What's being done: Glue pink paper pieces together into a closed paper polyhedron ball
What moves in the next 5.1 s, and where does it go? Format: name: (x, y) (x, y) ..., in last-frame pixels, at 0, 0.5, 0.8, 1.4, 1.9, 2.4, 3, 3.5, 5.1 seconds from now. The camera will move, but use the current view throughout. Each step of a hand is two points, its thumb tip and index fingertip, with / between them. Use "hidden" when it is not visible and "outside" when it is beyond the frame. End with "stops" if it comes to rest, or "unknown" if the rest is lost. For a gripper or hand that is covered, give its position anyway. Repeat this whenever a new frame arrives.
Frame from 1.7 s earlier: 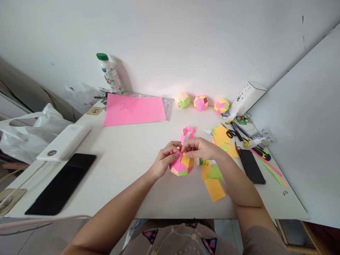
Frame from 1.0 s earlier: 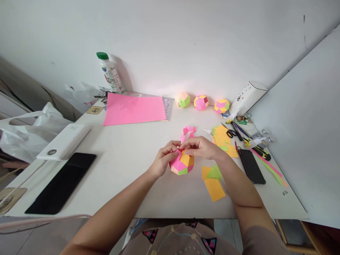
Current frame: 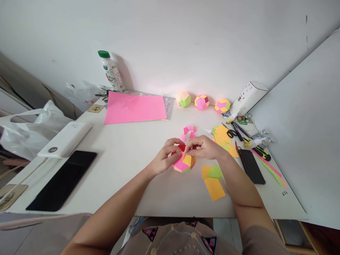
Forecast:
open pink, yellow and green paper ball: (184, 160) (184, 160) (183, 161) (179, 146) (177, 147) (177, 148) (182, 160) (166, 193) (165, 157)
left hand: (181, 152)/(183, 159) (184, 152)/(184, 160) (184, 149)/(185, 159) (169, 134)/(184, 139) (167, 133)/(182, 139) (169, 134)/(184, 141) (171, 136)/(184, 141) (169, 138)/(177, 142) (196, 212)/(193, 222)
right hand: (187, 153)/(185, 154) (185, 152)/(184, 152) (184, 153)/(183, 151) (184, 143)/(187, 143) (179, 156)/(178, 147) (179, 154)/(177, 148) (197, 138)/(191, 136) (183, 181)/(173, 164) (226, 117)/(230, 115)

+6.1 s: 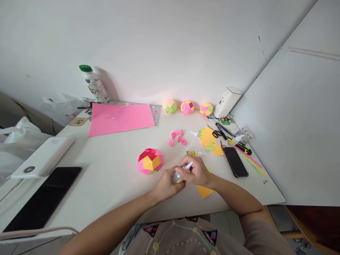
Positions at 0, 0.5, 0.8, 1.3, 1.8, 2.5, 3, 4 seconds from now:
small glue bottle with yellow label: (177, 176) (180, 183) (179, 186) (178, 184) (178, 187) (179, 184) (179, 182) (180, 180)
white glue nozzle cap: (188, 166) (185, 183) (184, 187) (186, 183) (185, 179) (185, 178) (185, 174) (188, 167)
left hand: (182, 183)/(185, 177) (185, 193)/(187, 187) (187, 194)/(184, 191) (185, 196)/(187, 190) (178, 206)/(180, 197) (179, 199)/(181, 192) (181, 196)/(183, 188) (189, 196)/(189, 183)
right hand: (177, 170)/(184, 170) (177, 189)/(177, 179) (176, 192)/(176, 185) (181, 193)/(176, 183) (189, 184)/(183, 184) (191, 177)/(186, 181) (192, 174)/(186, 178) (196, 169)/(191, 168)

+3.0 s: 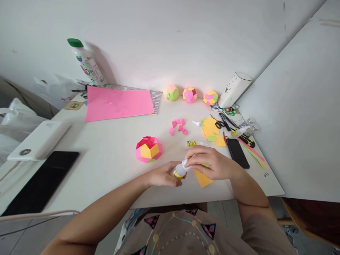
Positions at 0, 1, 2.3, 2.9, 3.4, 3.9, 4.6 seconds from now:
small glue bottle with yellow label: (179, 172) (180, 170) (177, 154) stops
small glue bottle with yellow and green label: (191, 143) (191, 143) (193, 145) (190, 165) (184, 176) (178, 171) (182, 194)
white glue nozzle cap: (186, 164) (189, 157) (208, 149) stops
white glue nozzle cap: (202, 144) hidden (201, 142) (202, 164) (193, 168) (186, 164) (195, 189)
left hand: (180, 185)/(183, 177) (188, 186)/(189, 173) (183, 160)/(182, 151) (192, 176)/(191, 160) (185, 180)/(192, 172) (182, 178)/(187, 171) (183, 210)/(188, 201)
right hand: (193, 165)/(186, 169) (197, 159)/(192, 158) (201, 144)/(197, 141) (195, 170)/(195, 165) (186, 174)/(187, 171) (176, 174)/(183, 166) (181, 192)/(197, 182)

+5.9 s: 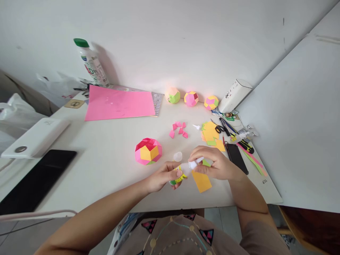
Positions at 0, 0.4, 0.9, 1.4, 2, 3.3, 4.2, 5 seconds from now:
small glue bottle with yellow label: (177, 157) (177, 157) (177, 157) (177, 157) (177, 157) (177, 157) (179, 154) (199, 116)
small glue bottle with yellow and green label: (180, 174) (179, 174) (179, 174) (178, 175) (178, 174) (185, 174) (182, 165) (184, 168)
white glue nozzle cap: (195, 163) (195, 162) (196, 162) (194, 165) (195, 162) (201, 150) hidden (199, 155)
left hand: (183, 172)/(186, 179) (183, 170)/(186, 178) (184, 172)/(186, 178) (180, 169)/(185, 183) (181, 168)/(185, 180) (187, 189)/(193, 174) (187, 178)/(191, 164) (191, 177)/(188, 166)
right hand: (194, 171)/(189, 164) (193, 168)/(189, 159) (196, 167)/(193, 161) (197, 169)/(193, 168) (199, 166)/(195, 164) (204, 153)/(201, 148) (182, 162)/(177, 147) (194, 120)/(198, 116)

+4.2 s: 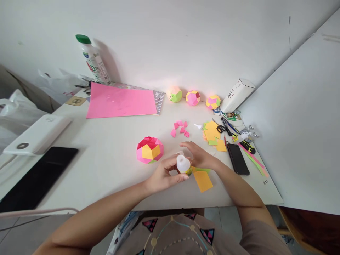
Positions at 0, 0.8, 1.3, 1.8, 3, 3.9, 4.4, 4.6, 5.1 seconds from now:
small glue bottle with yellow label: (180, 154) (200, 116) stops
small glue bottle with yellow and green label: (184, 165) (186, 167) (182, 159) (189, 138) (207, 103) stops
left hand: (188, 178)/(193, 164) (192, 177)/(189, 165) (187, 166)/(186, 155) (184, 159)/(178, 141) (182, 177)/(179, 177) stops
right hand: (183, 161)/(179, 146) (196, 119)/(200, 116) (199, 116)/(204, 112) (195, 134)/(193, 131) (203, 102)/(207, 102) (201, 102)/(206, 103) (199, 102)/(207, 99) stops

